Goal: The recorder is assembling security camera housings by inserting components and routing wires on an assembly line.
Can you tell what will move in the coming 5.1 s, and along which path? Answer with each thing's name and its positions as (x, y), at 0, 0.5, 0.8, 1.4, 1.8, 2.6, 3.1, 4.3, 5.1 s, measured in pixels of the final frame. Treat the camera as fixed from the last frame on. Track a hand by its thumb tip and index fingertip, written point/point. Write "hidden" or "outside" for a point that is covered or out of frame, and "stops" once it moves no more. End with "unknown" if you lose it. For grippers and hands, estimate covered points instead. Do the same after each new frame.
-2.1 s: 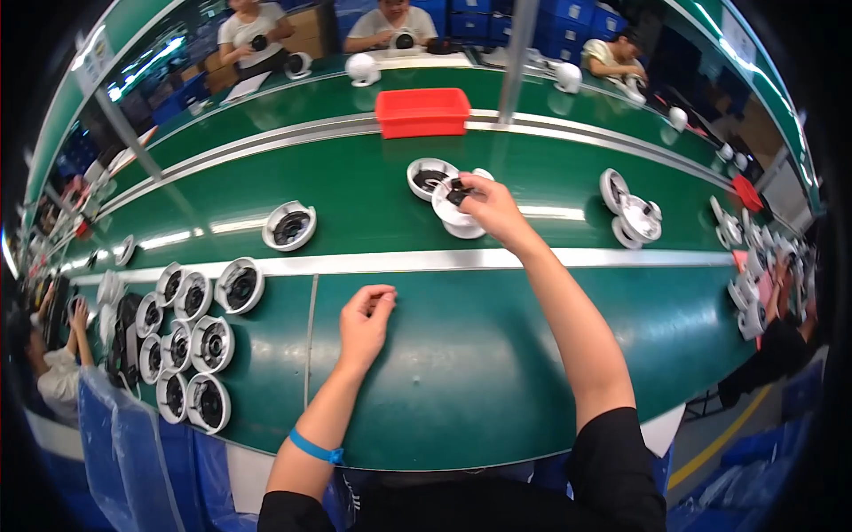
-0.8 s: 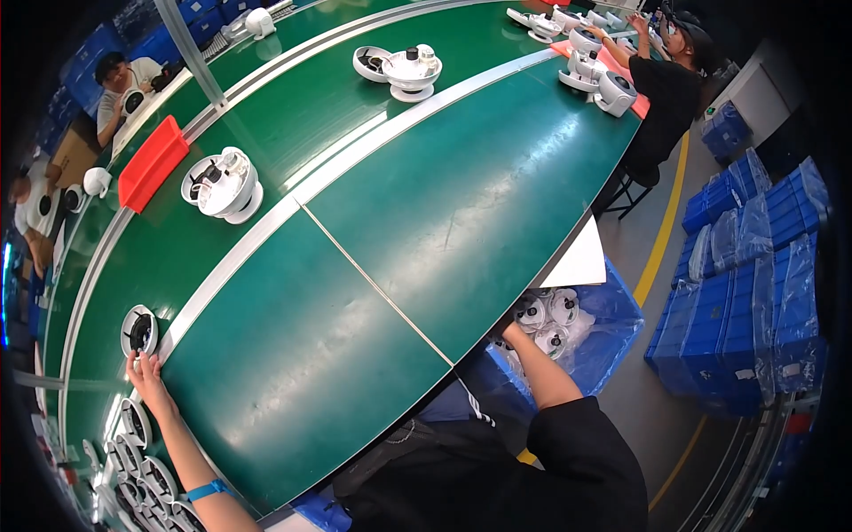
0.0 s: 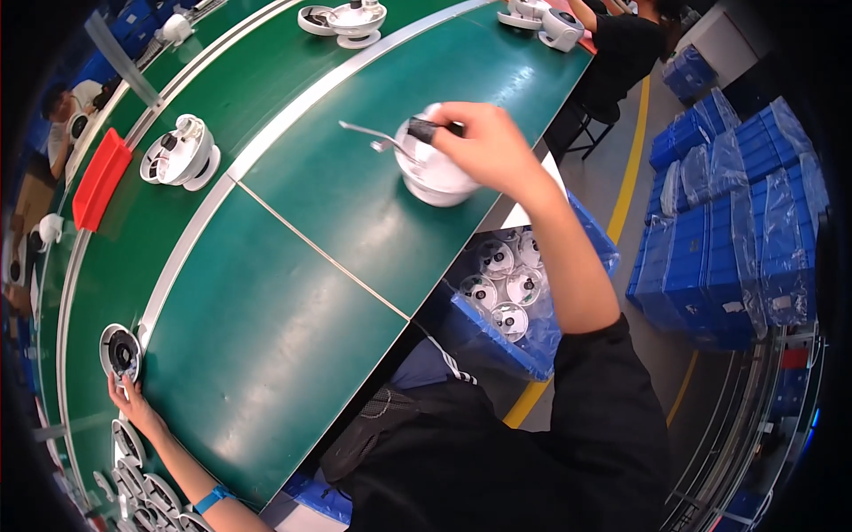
round white camera cover with black interior: (120, 352) (111, 315) (104, 300) (78, 321) (79, 410) (81, 423) (82, 417) (83, 428) (78, 449)
white camera base with lens and wires: (437, 160) (233, 142) stops
white camera base with lens and wires: hidden hidden hidden (485, 242) (346, 304) (305, 195) stops
white camera base with lens and wires: hidden hidden hidden hidden hidden hidden (360, 356) (216, 206) (216, 206)
left hand: (121, 377)/(111, 371) (115, 343)/(105, 339) (108, 336)/(99, 331) (85, 353)/(77, 345) (94, 414)/(85, 405) (89, 434)/(81, 426) (90, 425)/(83, 416) (91, 435)/(83, 426) (82, 435)/(83, 428)
right hand: (440, 136)/(440, 130) (478, 203)/(478, 203) (432, 172)/(430, 169) (482, 234)/(474, 232) (248, 352)/(251, 343) (352, 348)/(352, 334) (339, 365)/(339, 361) (343, 350)/(340, 341) (261, 459)/(263, 458)

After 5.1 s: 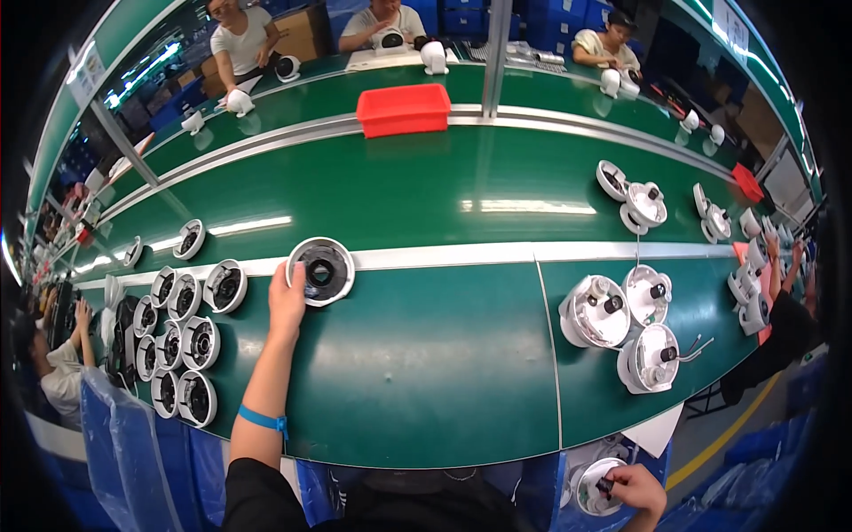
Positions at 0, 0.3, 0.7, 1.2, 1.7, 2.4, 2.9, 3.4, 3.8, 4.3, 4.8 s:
round white camera cover with black interior: (321, 271) (284, 266) (228, 275) (214, 273) (206, 277) (214, 279) (198, 280) (195, 279) (200, 280) (210, 281) (219, 278)
white camera base with lens and wires: (600, 487) (519, 374) (406, 275) (405, 272) (401, 265) (397, 267) (392, 291) stops
left hand: (296, 264)/(298, 261) (253, 268)/(282, 263) (193, 279)/(227, 266) (185, 273)/(212, 256) (184, 267)/(209, 255) (195, 268)/(218, 257) (180, 286)/(212, 259) (178, 288)/(209, 258) (187, 293)/(212, 257) (197, 289)/(220, 259) (199, 273)/(228, 253)
right hand: (603, 490)/(601, 490) (504, 440)/(488, 426) (295, 282)/(279, 274) (250, 281)/(238, 259) (250, 276)/(236, 268) (250, 277)/(237, 264) (233, 311)/(219, 298) (230, 311)/(215, 296) (235, 308)/(226, 298) (233, 300)/(224, 289) (242, 302)/(237, 293)

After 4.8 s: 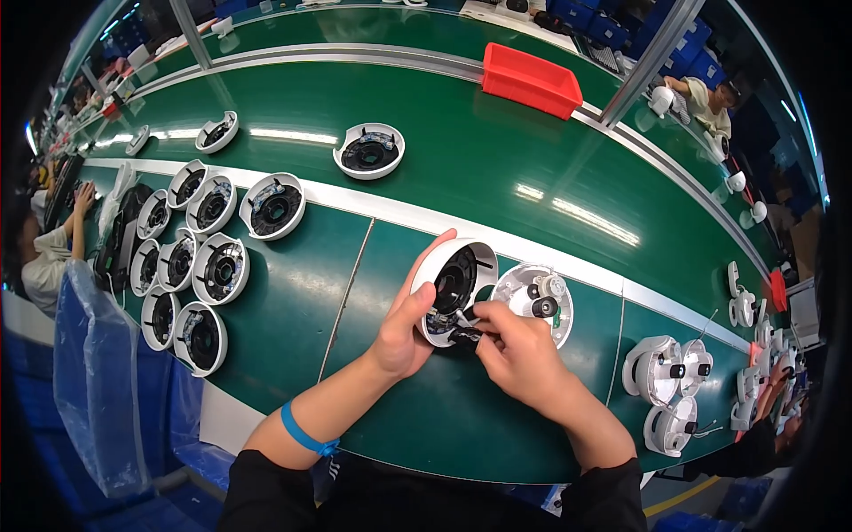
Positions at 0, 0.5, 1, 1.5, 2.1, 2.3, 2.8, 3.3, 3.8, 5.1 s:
round white camera cover with black interior: (454, 290) (466, 298) (475, 303) (484, 306) (478, 304) (475, 310) (475, 313) (474, 316) (422, 262) (566, 152)
white camera base with lens and wires: (534, 305) (534, 305) (534, 305) (534, 305) (534, 305) (534, 305) (534, 305) (534, 305) (487, 320) (584, 205)
round white camera cover with black interior: (369, 150) (369, 150) (369, 150) (369, 150) (369, 150) (369, 150) (369, 150) (369, 150) (369, 150) (635, 321)
round white camera cover with black interior: (217, 132) (217, 132) (217, 132) (217, 132) (217, 132) (217, 132) (217, 132) (217, 132) (217, 132) (392, 232)
left hand: (430, 279)/(453, 235) (483, 325)/(482, 245) (513, 336)/(504, 259) (539, 354)/(522, 270) (481, 293)/(510, 265) (479, 289)/(506, 267) (497, 311)/(505, 263) (503, 332)/(508, 274) (413, 256)/(417, 233) (368, 272)/(359, 221)
right hand: (480, 339)/(473, 321) (485, 362)/(489, 339) (499, 373)/(507, 360) (523, 371)/(531, 367) (562, 335)/(561, 319) (530, 365)/(533, 345) (504, 377)/(506, 362) (503, 371)/(503, 364) (528, 381)/(513, 328) (629, 394)/(640, 348)

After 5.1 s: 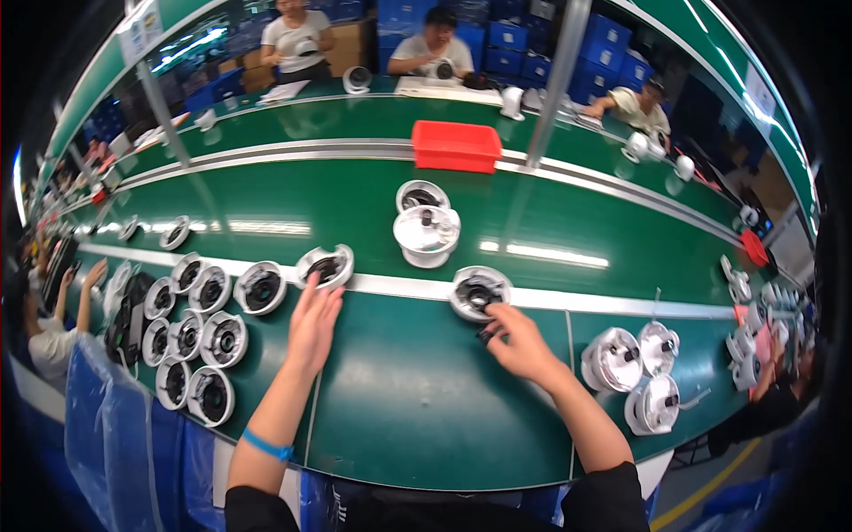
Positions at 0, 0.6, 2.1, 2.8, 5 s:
round white camera cover with black interior: (479, 294) (474, 342) (352, 305) (348, 307) (364, 308)
round white camera cover with black interior: (324, 269) (293, 331) stops
left hand: (321, 291)/(317, 273) (438, 364)/(421, 334) (316, 288)/(356, 282) (348, 320)/(361, 281) (359, 319)/(369, 283)
right hand: (493, 340)/(486, 308) (648, 354)/(646, 336) (392, 329)/(385, 317) (376, 345)/(378, 338) (380, 350)/(375, 335)

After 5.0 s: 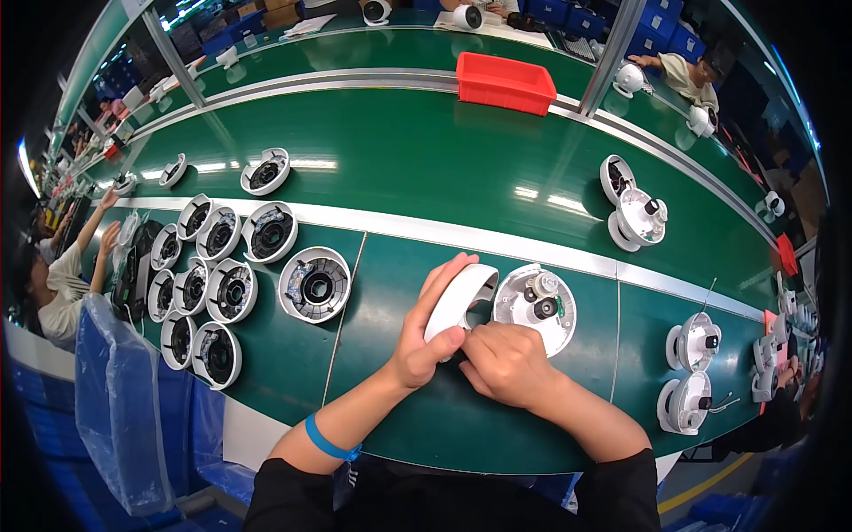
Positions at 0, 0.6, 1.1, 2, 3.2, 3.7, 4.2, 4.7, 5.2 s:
white camera base with lens and wires: (694, 342) (694, 342) (694, 342) (694, 342) (694, 342) (580, 326) (364, 252) (324, 239) (252, 246)
round white camera cover with black interior: (461, 306) (452, 290) (459, 292) (476, 282) (327, 98) stops
round white camera cover with black interior: (265, 172) (265, 172) (265, 172) (265, 172) (265, 172) (219, 187) (196, 250) (205, 244) (205, 253)
left hand: (451, 325)/(454, 251) (403, 263)/(454, 253) (441, 277)/(455, 246) (475, 295)/(466, 249) (242, 198)/(263, 196) (260, 202)/(251, 179) (225, 230)/(247, 225) (229, 227)/(258, 221) (222, 246)/(269, 238)
right hand: (466, 359)/(464, 341) (503, 320)/(491, 302) (495, 323)/(484, 307) (499, 324)/(502, 316) (667, 347)/(709, 336) (561, 335)/(561, 307) (300, 293)/(282, 259) (295, 257)/(283, 242) (282, 290)/(277, 272)

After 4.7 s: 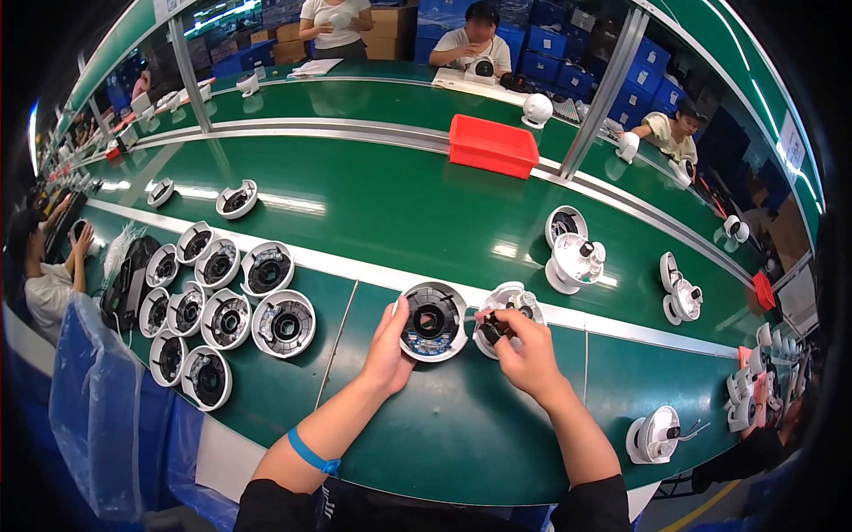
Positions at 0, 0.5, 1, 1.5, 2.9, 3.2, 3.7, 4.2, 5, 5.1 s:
white camera base with lens and wires: (510, 319) (494, 328) (494, 328) (494, 328) (494, 328) (494, 328) (494, 328) (494, 328) (494, 328) (463, 332)
round white camera cover with black interior: (431, 321) (450, 336) (463, 340) (473, 353) (454, 347) (455, 348) (438, 340) (444, 346) (435, 336) (424, 330)
left hand: (400, 297)/(421, 294) (424, 320)/(454, 314) (450, 350)/(454, 294) (461, 388)/(468, 300) (431, 350)/(436, 292) (425, 356)/(427, 287) (382, 294)/(429, 293) (422, 324)/(430, 292) (414, 319)/(420, 288) (398, 302)/(412, 286)
right hand: (496, 334)/(488, 322) (480, 360)/(475, 345) (469, 369)/(469, 356) (466, 357)/(466, 350) (435, 377)/(440, 363) (436, 373)/(434, 356) (460, 339)/(450, 323) (442, 364)/(432, 349) (445, 349)/(443, 335) (465, 343)/(466, 312)

